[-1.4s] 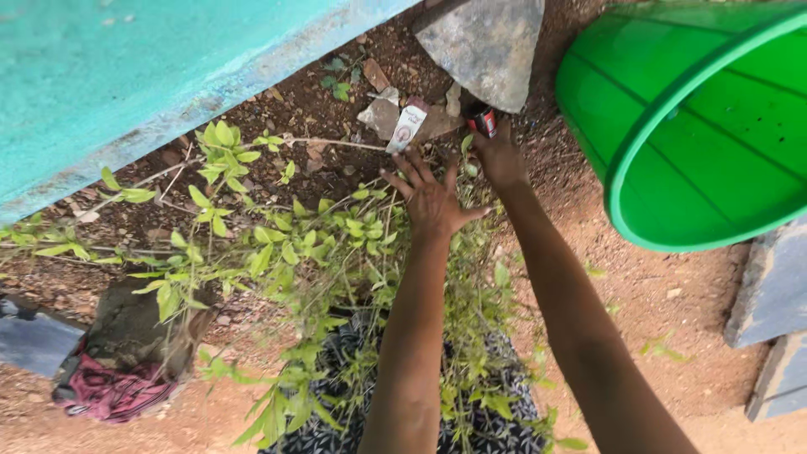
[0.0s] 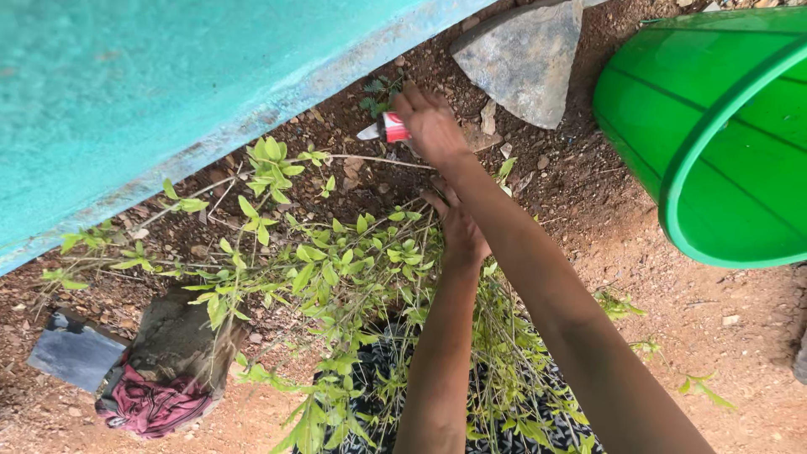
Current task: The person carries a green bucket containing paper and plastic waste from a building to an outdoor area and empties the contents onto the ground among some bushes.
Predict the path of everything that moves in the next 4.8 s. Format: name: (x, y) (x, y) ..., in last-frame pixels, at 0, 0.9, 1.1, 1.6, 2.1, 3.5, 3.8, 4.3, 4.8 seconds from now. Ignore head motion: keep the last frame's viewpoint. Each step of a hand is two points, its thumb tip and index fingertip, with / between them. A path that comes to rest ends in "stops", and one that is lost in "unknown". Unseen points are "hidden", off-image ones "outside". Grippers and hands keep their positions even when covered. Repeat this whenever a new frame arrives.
green plastic bucket: (719, 136) (719, 136) (719, 136) (719, 136) (719, 136) (719, 136) (719, 136) (719, 136) (751, 160)
small dark bottle with red label: (397, 126) (457, 132) (468, 128) (465, 138) (506, 171) (482, 162) (534, 184) (752, 159) (598, 163)
white paper wrapper: (369, 131) (439, 119) (447, 127) (447, 138) (485, 173) hidden (527, 169) outside (697, 148)
leafy green shrub branches: (347, 277) (355, 281) (358, 281) (361, 278) (364, 274) (365, 277) (359, 288) (384, 293) (384, 293)
left hand: (501, 216)/(473, 177) (510, 223)/(478, 185) (511, 226)/(481, 192) (511, 228)/(481, 186) (520, 239)/(485, 187) (521, 237)/(485, 184) (523, 238)/(489, 189) (578, 178)/(566, 140) (684, 196)/(652, 193)
right hand: (425, 123)/(401, 85) (449, 155)/(474, 123) (456, 152)/(493, 122) (465, 159)/(485, 131) (531, 179)/(515, 154) (503, 170)/(496, 150) (544, 211)/(564, 179) outside outside

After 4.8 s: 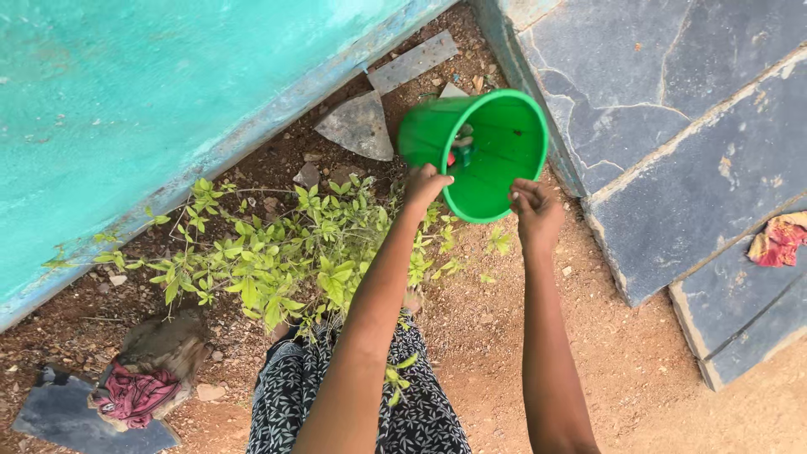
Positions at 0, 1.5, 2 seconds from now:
green plastic bucket: (479, 154) (585, 350) outside
left hand: (448, 178)/(438, 181) outside/(495, 434) outside
right hand: (517, 193)/(517, 181) (659, 406)/(672, 362) outside

